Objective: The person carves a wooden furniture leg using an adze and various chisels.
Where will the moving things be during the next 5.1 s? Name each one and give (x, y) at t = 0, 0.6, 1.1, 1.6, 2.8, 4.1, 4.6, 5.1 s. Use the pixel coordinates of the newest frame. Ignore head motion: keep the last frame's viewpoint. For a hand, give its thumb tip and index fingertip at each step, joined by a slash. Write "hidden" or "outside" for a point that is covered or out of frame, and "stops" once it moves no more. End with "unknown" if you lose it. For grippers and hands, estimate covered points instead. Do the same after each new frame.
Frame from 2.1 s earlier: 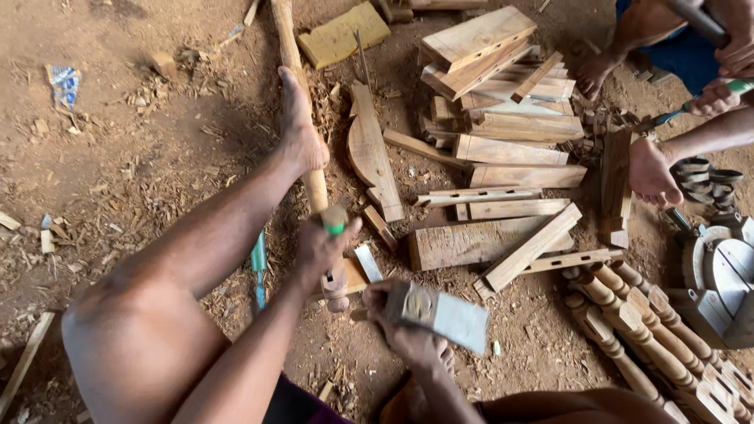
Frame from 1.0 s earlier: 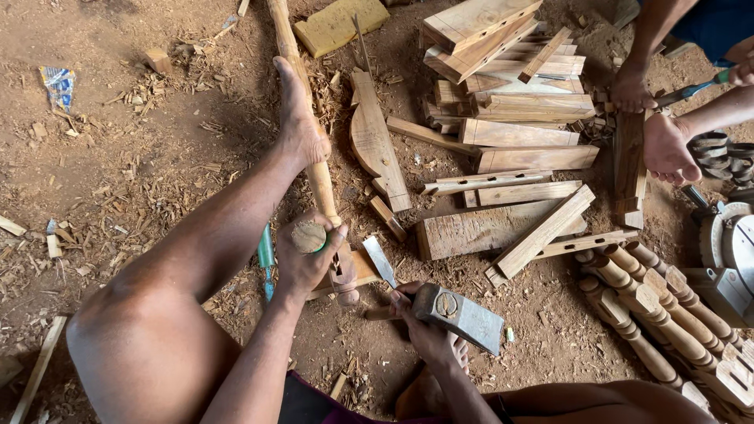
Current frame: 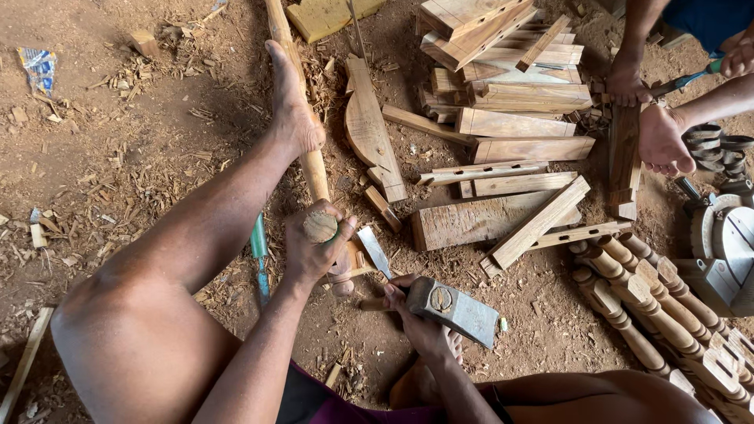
green-handled narrow chisel: (323, 231) (345, 231) (375, 290) (374, 291) (352, 277) (329, 255) (317, 196) (314, 197)
steel adze with wooden handle: (454, 309) (454, 309) (468, 319) (484, 321) (474, 321) (385, 268) (435, 332) (442, 341)
left hand: (349, 217)/(341, 226) (380, 238)/(365, 226) (405, 336)/(403, 287) (390, 325)/(404, 288) (374, 299)/(375, 275) (355, 253)/(354, 255) (332, 155)/(326, 161) (300, 155)/(317, 176)
right hand: (388, 292)/(388, 290) (390, 295)/(390, 292) (419, 304)/(431, 299) (431, 321)/(423, 300) (427, 302)/(413, 284) (377, 252)/(377, 244) (384, 310)/(384, 305) (377, 293)/(379, 290)

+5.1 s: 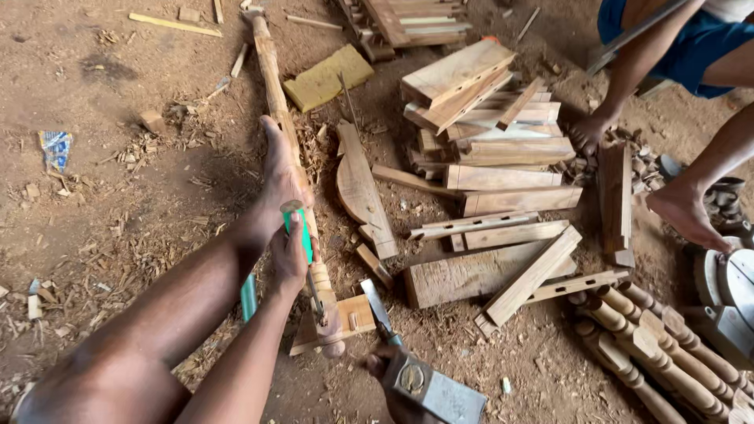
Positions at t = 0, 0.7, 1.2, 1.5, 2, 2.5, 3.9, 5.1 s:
green-handled narrow chisel: (306, 250) (330, 296) (310, 249) (313, 266) (306, 269) (320, 283) (291, 276) hidden
steel adze with wooden handle: (436, 391) (438, 385) (437, 389) (441, 385) (438, 384) (376, 258) (428, 364) (354, 266)
left hand: (291, 212)/(309, 230) (336, 305)/(322, 306) (322, 246)/(317, 223) (339, 261)/(333, 261) (328, 257)/(324, 267) (339, 276)/(335, 269) (324, 256)/(317, 262) (345, 282)/(347, 282)
right hand: (368, 343)/(370, 339) (375, 347)/(379, 347) (374, 350)/(379, 352) (373, 351)/(380, 354) (369, 351)/(379, 357) (374, 281)/(371, 277) (365, 348)/(387, 313) (317, 292)/(335, 248)

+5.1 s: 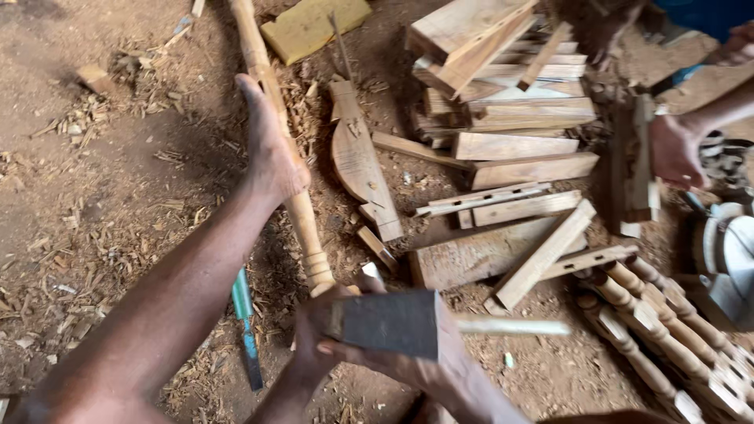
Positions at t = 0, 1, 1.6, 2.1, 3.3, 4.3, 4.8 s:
green-handled narrow chisel: hidden (292, 288) (316, 292) (319, 289) (322, 291) (325, 275) (321, 243)
steel adze with wooden handle: (384, 324) (473, 422) (486, 415) (472, 415) (435, 377) (470, 380) (456, 383)
left hand: (362, 316)/(361, 311) (325, 271)/(314, 273) (356, 277)/(336, 280) (352, 275)/(336, 284) (334, 309)/(341, 296) (339, 246)/(337, 260) (322, 192)/(323, 207)
right hand: (340, 363)/(357, 297) outside/(411, 343) (421, 413)/(428, 355) (416, 412)/(419, 357) (373, 403)/(390, 320) (401, 375)/(421, 317) (395, 385)/(411, 327)

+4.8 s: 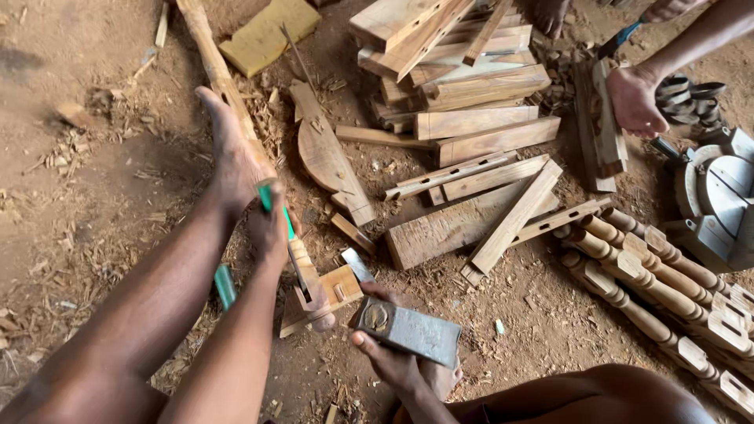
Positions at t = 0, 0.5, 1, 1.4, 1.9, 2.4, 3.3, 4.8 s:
green-handled narrow chisel: (286, 230) (282, 224) (269, 204) (275, 257) (275, 264) (281, 259) (296, 260) hidden
steel adze with wooden handle: (409, 330) (415, 337) (409, 339) (412, 342) (416, 342) (406, 339) (372, 281) (350, 368)
left hand: (278, 183)/(285, 198) (265, 185)/(281, 213) (250, 173)/(272, 171) (300, 243)/(294, 251) (299, 245)/(293, 256) (307, 244)/(302, 255) (313, 250)/(310, 255) (305, 245)/(299, 241)
right hand: (351, 336)/(368, 288) (354, 344)/(370, 292) (350, 346)/(368, 291) (352, 349)/(368, 297) (356, 346)/(371, 295) (344, 345)/(362, 287) (313, 315)/(319, 268) (261, 241)/(255, 242)

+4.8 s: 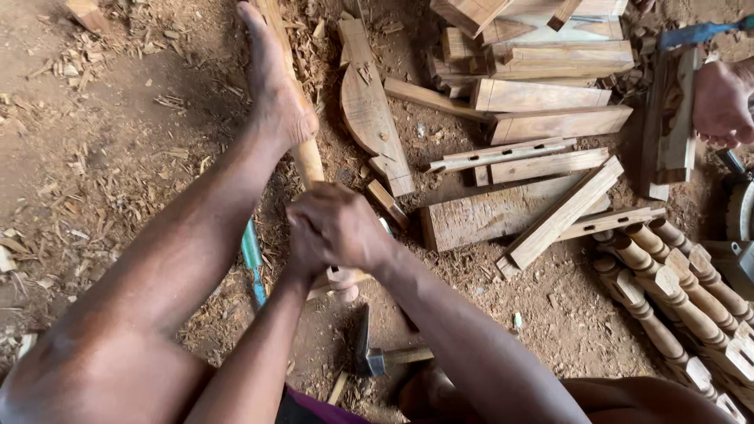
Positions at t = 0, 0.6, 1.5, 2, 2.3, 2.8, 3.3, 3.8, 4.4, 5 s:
green-handled narrow chisel: hidden (318, 214) (345, 221) (320, 203) (326, 208) (335, 227) (334, 226) (346, 275) (357, 325) (311, 251)
left hand: (343, 221)/(337, 214) (345, 202)/(343, 208) (352, 225)/(357, 220) (338, 210)/(339, 212) (344, 199)/(344, 197) (349, 245)/(349, 218) (353, 241)/(354, 231) (320, 258)/(337, 252) (372, 332)/(373, 303) (345, 244)/(333, 243)
right hand: (304, 215)/(297, 216) (293, 174)/(288, 164) (319, 210)/(316, 203) (296, 165)/(293, 158) (302, 145)/(296, 125) (308, 317)/(316, 172) (312, 237)/(319, 217) (311, 278)/(313, 282) (373, 364)/(378, 332) (360, 366)/(371, 357)

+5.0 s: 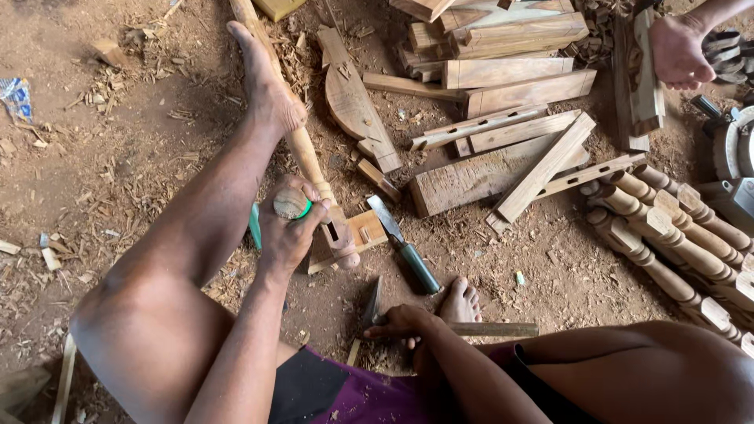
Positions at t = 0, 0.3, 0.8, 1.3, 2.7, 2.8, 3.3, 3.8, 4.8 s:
green-handled narrow chisel: (298, 208) (293, 212) (296, 222) hidden (307, 175) (309, 175) (311, 189) (311, 179) (310, 266)
steel adze with wooden handle: (376, 311) (378, 295) (411, 247) (338, 224) (455, 245) (448, 252) (446, 255) (449, 258) (456, 269)
left hand: (325, 201)/(315, 200) (320, 207)/(312, 207) (330, 220)/(323, 215) (329, 212)/(330, 202) (322, 159)/(320, 170) (324, 149)/(322, 163) (329, 160)/(322, 166) (325, 146)/(322, 175) (245, 25)/(257, 32)
right hand: (367, 335)/(380, 332) (370, 315)/(385, 310) (343, 269)/(359, 221) (322, 245)/(328, 216) (394, 261)/(410, 226) (391, 265)/(404, 231) (393, 273)/(397, 249) (399, 272)/(405, 246) (404, 298)/(404, 259)

